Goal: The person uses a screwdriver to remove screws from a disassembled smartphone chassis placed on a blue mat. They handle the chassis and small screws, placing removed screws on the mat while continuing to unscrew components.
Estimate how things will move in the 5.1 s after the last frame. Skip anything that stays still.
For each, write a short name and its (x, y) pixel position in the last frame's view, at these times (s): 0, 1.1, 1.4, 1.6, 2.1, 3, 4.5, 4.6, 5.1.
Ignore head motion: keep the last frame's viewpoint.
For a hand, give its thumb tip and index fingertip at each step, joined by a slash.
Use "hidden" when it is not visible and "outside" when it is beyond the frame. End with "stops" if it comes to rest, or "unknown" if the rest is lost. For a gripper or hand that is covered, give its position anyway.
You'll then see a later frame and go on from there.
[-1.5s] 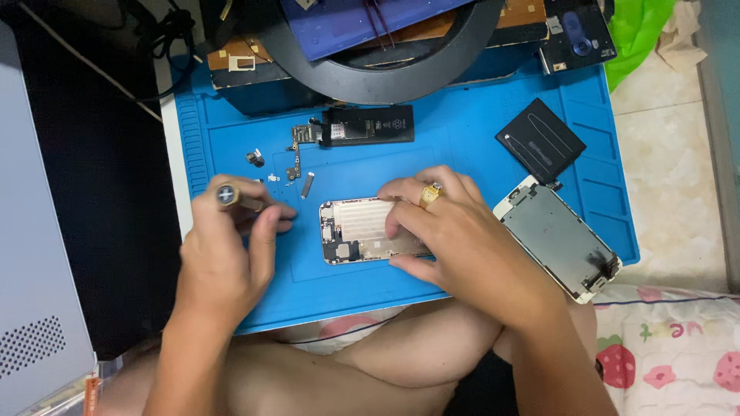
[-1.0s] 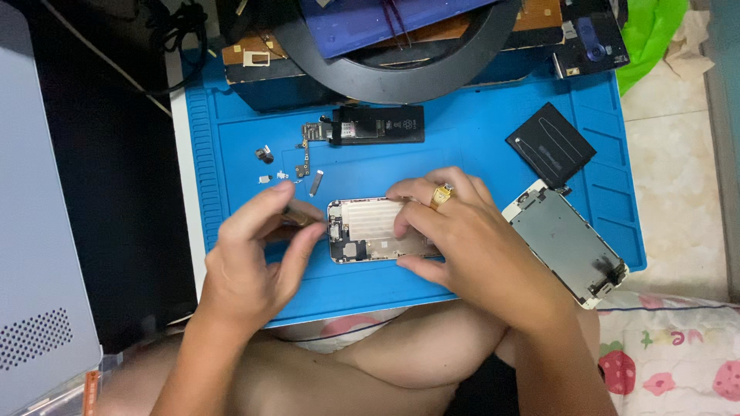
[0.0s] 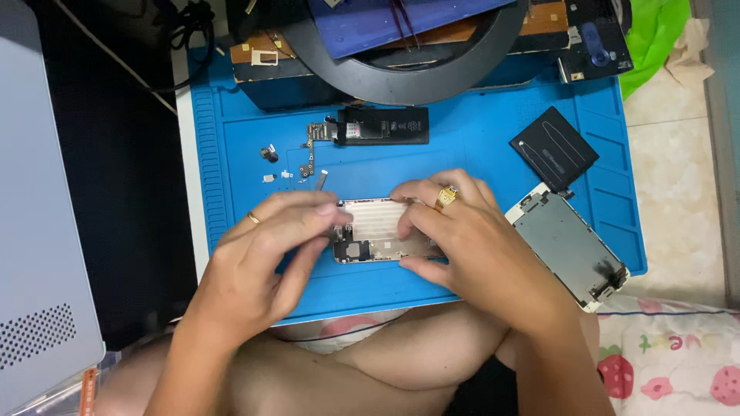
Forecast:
small metal precision screwdriver: hidden (281, 215) (263, 197) (272, 197) (221, 204) (297, 205) (327, 217) stops
left hand: (324, 238)/(331, 215) (308, 232)/(258, 171) (286, 212)/(262, 187) (290, 213)/(269, 190) (255, 201)/(220, 191) (315, 222)/(282, 184) (324, 229)/(325, 192) (328, 226)/(325, 195) (327, 222)/(321, 194)

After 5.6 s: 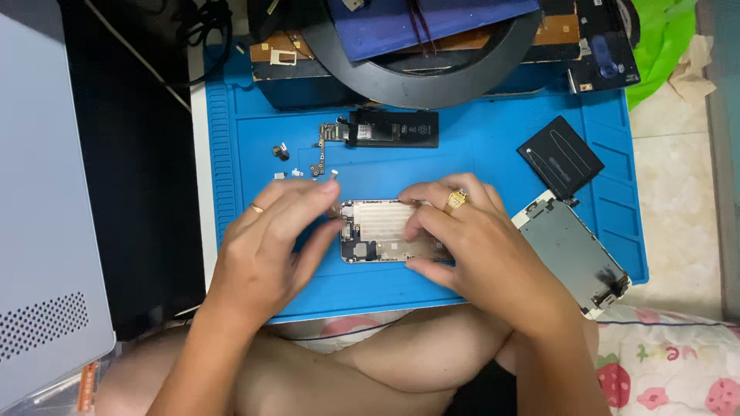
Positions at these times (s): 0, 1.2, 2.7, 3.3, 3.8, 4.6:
small metal precision screwdriver: (334, 213) (255, 192) hidden (333, 229) stops
left hand: (340, 222)/(333, 189) (283, 200)/(266, 190) (332, 243)/(344, 212) (337, 242)/(334, 204) (335, 239)/(326, 201) (339, 241)/(330, 196)

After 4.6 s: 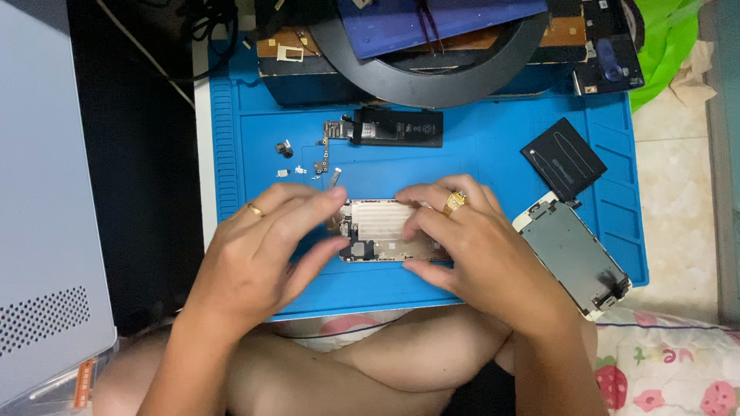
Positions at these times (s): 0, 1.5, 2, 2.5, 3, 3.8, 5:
small metal precision screwdriver: (335, 222) (240, 196) (316, 206) (329, 210) hidden hidden hidden
left hand: (343, 239)/(335, 194) (271, 194)/(248, 185) (333, 224)/(309, 177) (343, 227)/(319, 187) (355, 232)/(348, 210) (357, 234)/(354, 203) (348, 230)/(348, 201)
right hand: (406, 267)/(415, 239) (373, 242)/(378, 238) (366, 234)/(373, 237) (374, 240)/(380, 241) (371, 244)/(384, 244) stops

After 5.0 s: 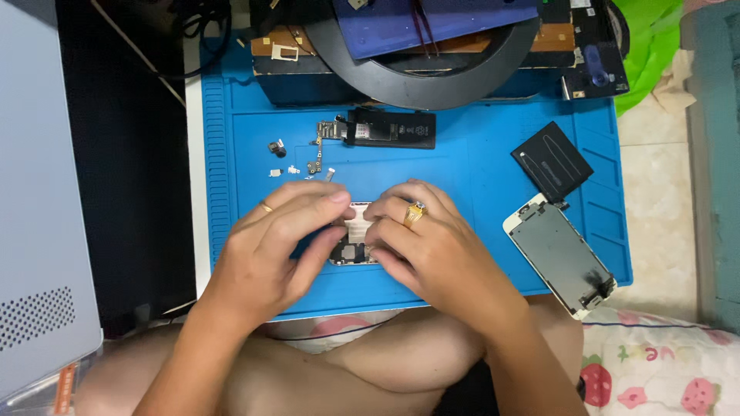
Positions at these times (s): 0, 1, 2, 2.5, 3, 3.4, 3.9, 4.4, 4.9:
small metal precision screwdriver: hidden hidden (279, 186) (280, 182) (352, 220) (356, 227) hidden hidden hidden
left hand: (342, 230)/(342, 202) (334, 228)/(349, 194) (291, 195)/(286, 174) (297, 202)/(284, 177) (361, 243)/(349, 195) (360, 244)/(355, 203) (365, 245)/(363, 214) (360, 245)/(377, 216) (355, 242)/(373, 207)
right hand: (366, 248)/(377, 247) (367, 247)/(373, 245) (370, 249)/(378, 245) (369, 249)/(378, 247) (367, 246)/(371, 238) (368, 244)/(373, 237) (365, 243)/(372, 236) (368, 241)/(369, 229) (364, 242)/(373, 238)

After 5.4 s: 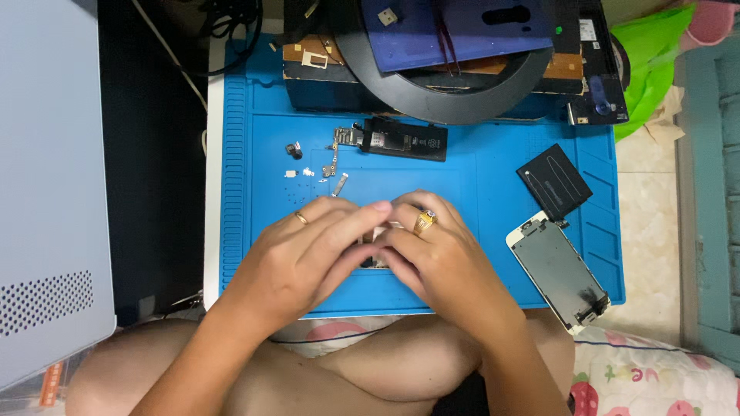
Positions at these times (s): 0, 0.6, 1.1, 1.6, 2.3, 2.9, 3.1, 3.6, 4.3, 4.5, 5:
small metal precision screwdriver: (370, 235) (296, 184) (262, 184) (338, 214) (336, 211) (339, 214) (339, 215) hidden hidden hidden hidden
left hand: (374, 246)/(383, 207) (308, 200)/(295, 177) (283, 187)/(265, 176) (341, 238)/(326, 182) (340, 229)/(329, 188) (346, 229)/(332, 193) (344, 229)/(333, 198) (349, 242)/(360, 220) (351, 240)/(363, 223) (352, 241)/(359, 220) (348, 237)/(346, 213)
right hand: (374, 246)/(384, 245) (377, 248)/(385, 251) (377, 249)/(383, 250) (370, 276)/(380, 247) (378, 254)/(380, 250) (381, 253)/(371, 252) stops

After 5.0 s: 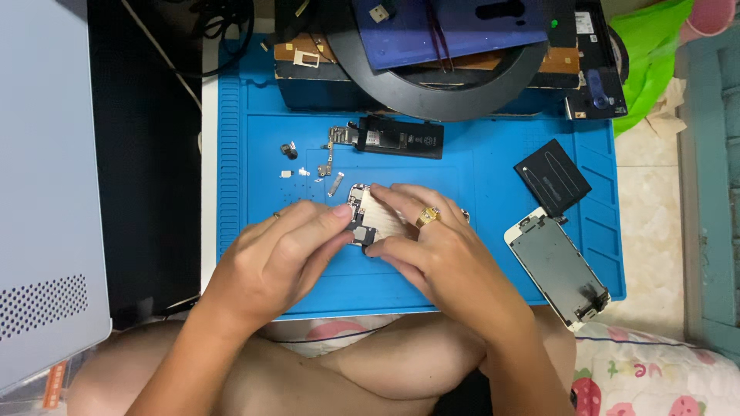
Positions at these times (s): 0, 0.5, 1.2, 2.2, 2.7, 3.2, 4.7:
left hand: (344, 237)/(340, 212) (345, 238)/(341, 216) (343, 238)/(337, 216) (347, 238)/(356, 219) (352, 233)/(357, 207) (350, 236)/(354, 205) (294, 208)/(293, 194)
right hand: (379, 251)/(369, 254) (381, 250)/(373, 255) (378, 253)/(374, 255) (378, 254)/(373, 254) (378, 254)/(373, 256) (378, 253)/(373, 255) (406, 278)/(411, 204)

